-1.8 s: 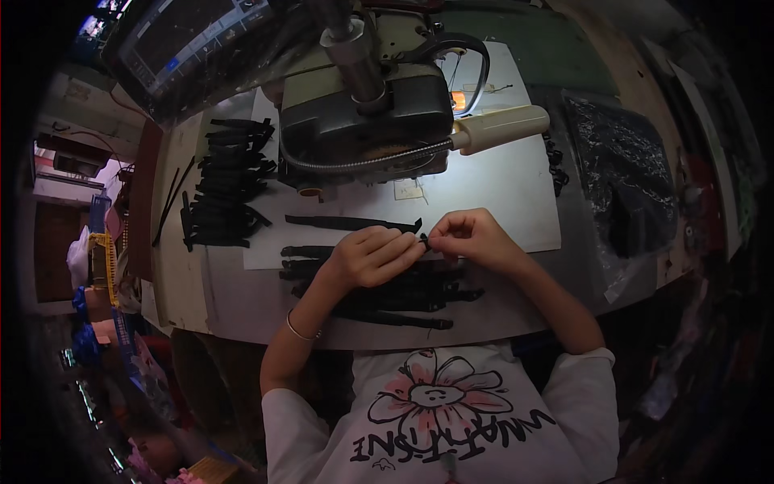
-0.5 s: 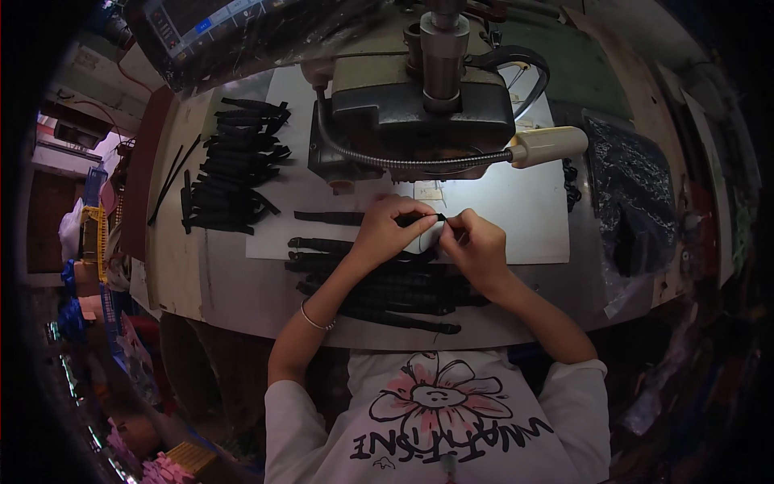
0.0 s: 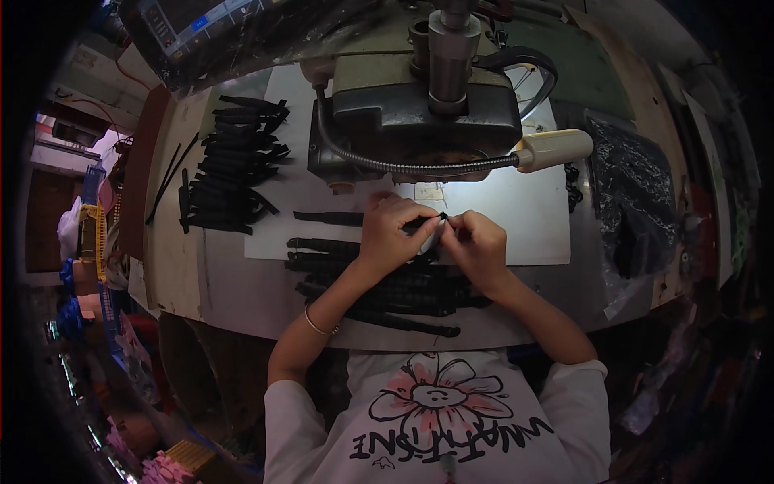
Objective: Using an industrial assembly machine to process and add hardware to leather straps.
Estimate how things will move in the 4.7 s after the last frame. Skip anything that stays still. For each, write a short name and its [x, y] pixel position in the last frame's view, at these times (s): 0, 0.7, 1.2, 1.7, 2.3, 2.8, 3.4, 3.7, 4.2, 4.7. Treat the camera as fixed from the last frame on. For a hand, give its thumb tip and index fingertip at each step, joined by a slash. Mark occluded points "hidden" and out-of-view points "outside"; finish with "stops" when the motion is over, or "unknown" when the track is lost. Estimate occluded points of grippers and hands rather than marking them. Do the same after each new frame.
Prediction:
black leather strap: [358, 219] [358, 221] [357, 222] [354, 222] [348, 214] [343, 202] [356, 196] [360, 196] [317, 185] [314, 186]
small black buckle clip: [444, 217] [442, 216] [443, 213] [449, 222] [445, 192] [447, 182] [442, 182] hidden hidden hidden
left hand: [434, 223]/[431, 219] [434, 223]/[429, 217] [432, 219]/[424, 213] [428, 226]/[426, 216] [419, 204]/[425, 185] [406, 191]/[417, 179] [413, 199]/[426, 185] [408, 204]/[428, 184] [393, 212]/[423, 186] [394, 212]/[427, 185]
right hand: [445, 227]/[455, 228] [442, 227]/[451, 228] [447, 223]/[455, 219] [444, 228]/[440, 221] [446, 187]/[451, 192] [444, 175]/[452, 177] [445, 180]/[460, 170] [447, 186]/[450, 175] stops

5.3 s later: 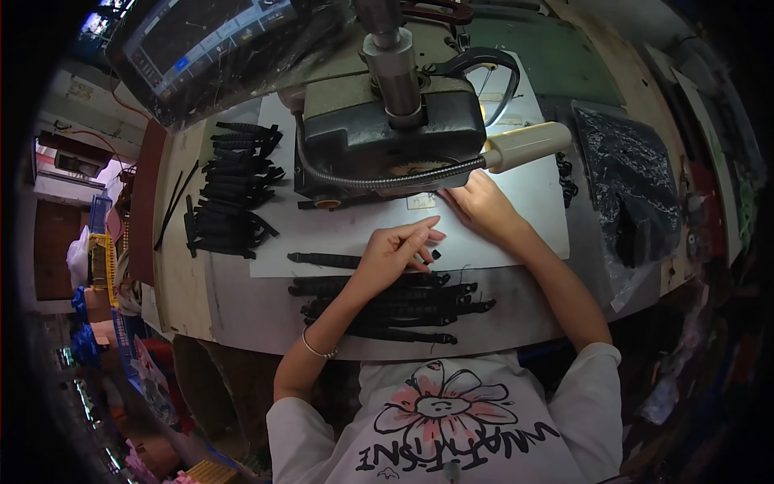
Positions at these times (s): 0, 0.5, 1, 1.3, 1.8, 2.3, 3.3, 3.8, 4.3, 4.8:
black leather strap: [312, 204] [339, 207] [364, 239] [394, 228] [405, 230] [380, 229] [356, 233] [379, 230] [371, 234] [370, 238]
small black buckle clip: hidden hidden hidden [475, 126] [479, 136] [463, 214] [445, 237] [476, 230] [464, 215] [458, 219]
left hand: [423, 230]/[436, 216] [392, 278]/[414, 286] [299, 252]/[298, 263] [327, 229]/[315, 222] [403, 250]/[400, 243] [459, 230]/[458, 203] [433, 229]/[434, 228] [454, 230]/[444, 218] [450, 226]/[443, 221] [449, 229]/[443, 227]
right hand: [445, 199]/[453, 193] [335, 217]/[345, 208] [422, 233]/[433, 229] [471, 169]/[473, 168] [478, 146]/[484, 136] [465, 222]/[465, 208] [450, 237]/[442, 232] [483, 229]/[478, 222] [466, 225]/[475, 225] [459, 231]/[466, 229]

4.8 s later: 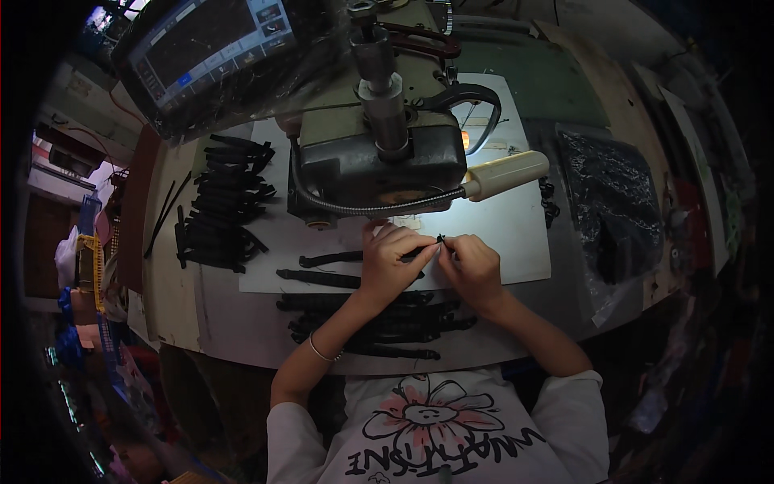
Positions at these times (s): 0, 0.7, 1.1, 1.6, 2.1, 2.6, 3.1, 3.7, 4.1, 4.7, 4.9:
black leather strap: [357, 255] [353, 254] [345, 255] [333, 239] [342, 231] [340, 227] [312, 224] [313, 225] [332, 224] [331, 252] [323, 246]
small black buckle clip: [305, 261] [304, 263] [297, 262] [296, 248] [295, 247] [292, 235] [293, 225] [292, 225] [294, 221] [293, 235] [282, 233]
small black buckle clip: [441, 238] [436, 237] [430, 248] [435, 214] hidden hidden hidden [431, 215] [421, 223] [416, 263] [404, 246]
left hand: [433, 248]/[427, 245] [428, 246]/[422, 233] [419, 258]/[415, 245] [393, 223]/[398, 209] [398, 225]/[405, 213] [386, 236]/[409, 213] [380, 242]/[407, 215] [382, 242]/[404, 216] [403, 232]/[398, 220] [405, 273]/[405, 257] [392, 249]/[389, 243]
right hand: [443, 249]/[449, 248] [443, 249]/[444, 239] [433, 252]/[431, 248] [418, 200]/[424, 207] [424, 213]/[435, 197] [429, 215]/[430, 206] [436, 213]/[434, 203] [428, 220]/[434, 203] [426, 220]/[430, 221] [428, 262]/[425, 257] [419, 249]/[411, 238]

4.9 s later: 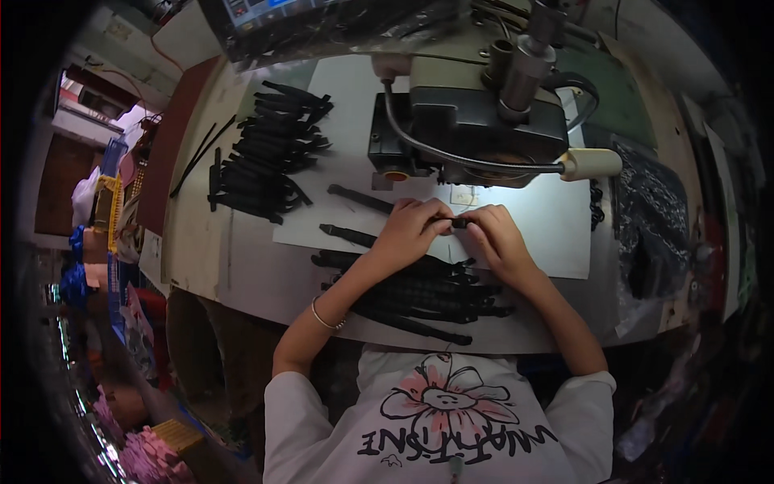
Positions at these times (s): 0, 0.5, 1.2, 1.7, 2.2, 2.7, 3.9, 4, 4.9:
black leather strap: [385, 207] [384, 208] [364, 216] [379, 219] stops
black leather strap: hidden hidden hidden [239, 192] [243, 197] [405, 216] stops
small black buckle clip: hidden hidden hidden hidden hidden [542, 204] [496, 225] [496, 222] [492, 218]
left hand: [447, 225]/[444, 218] [445, 231]/[445, 226] [444, 243]/[447, 239] [256, 207]/[256, 199] [253, 204]/[252, 200] [420, 222]/[423, 217] [483, 222]/[473, 217] [481, 219]/[474, 216] [482, 226]/[481, 220]
right hand: [473, 229]/[468, 217] [459, 236]/[462, 225] [458, 238]/[461, 237] [472, 251]/[468, 240] [504, 120]/[501, 111] [577, 192]/[577, 184] [498, 229]/[503, 230] [498, 228]/[503, 230] [491, 231]/[496, 220]

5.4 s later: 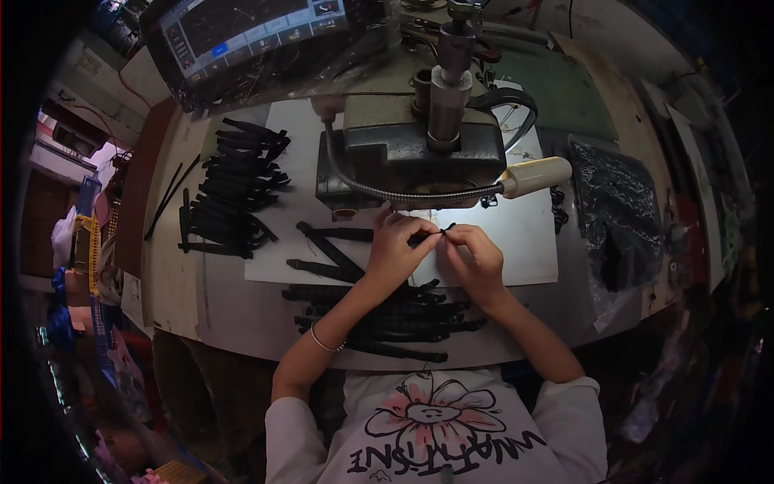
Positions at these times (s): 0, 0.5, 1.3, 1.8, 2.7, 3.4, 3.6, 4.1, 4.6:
black leather strap: [365, 235] [361, 233] [341, 233] [323, 214] [324, 209] [319, 206] [317, 196] [318, 208] [391, 239]
small black buckle clip: [447, 229] [442, 242] [438, 209] hidden hidden hidden hidden hidden hidden
left hand: [436, 238]/[431, 231] [431, 250]/[428, 239] [411, 224]/[410, 211] [406, 221]/[417, 208] [397, 237]/[426, 218] [393, 240]/[424, 221] [395, 241]/[424, 221] [413, 275]/[443, 264] outside
right hand: [450, 242]/[453, 235] [446, 247]/[445, 241] [435, 204]/[440, 195] [433, 208]/[444, 187] [442, 216]/[444, 209] [446, 220]/[450, 215] [449, 223]/[451, 216] [443, 220]/[447, 209] [416, 267]/[415, 251]

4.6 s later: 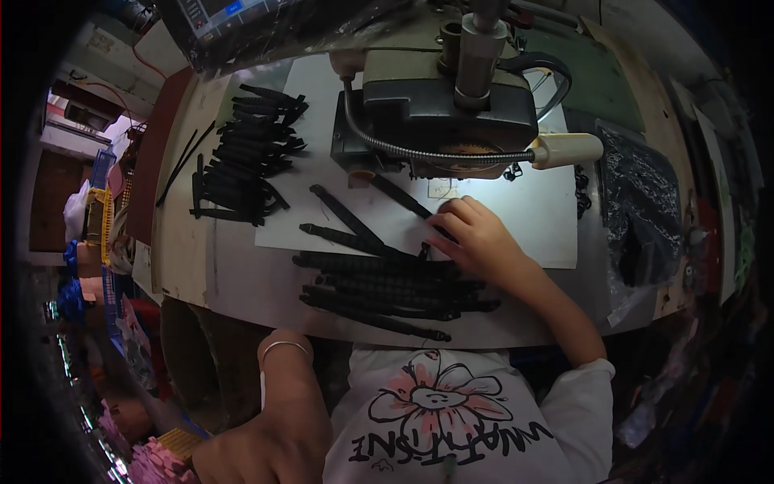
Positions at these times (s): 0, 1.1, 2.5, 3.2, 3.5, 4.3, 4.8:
black leather strap: [411, 204] [489, 217] [418, 197] [418, 197] [418, 197] hidden hidden
small black buckle clip: hidden [419, 218] [346, 191] [346, 191] [346, 191] hidden hidden
small black buckle clip: [509, 175] [509, 175] [473, 224] [477, 214] [494, 214] [460, 200] [453, 201]
left hand: outside [416, 218]/[406, 215] [461, 211]/[460, 216] [471, 216]/[463, 220] [486, 231]/[480, 210] [450, 198]/[445, 196] [436, 188]/[432, 188]
right hand: [433, 240]/[434, 223] [513, 212]/[523, 206] [487, 215]/[475, 224] [486, 210]/[477, 215] [502, 212]/[501, 215] [463, 204]/[467, 203] [458, 200]/[460, 201]

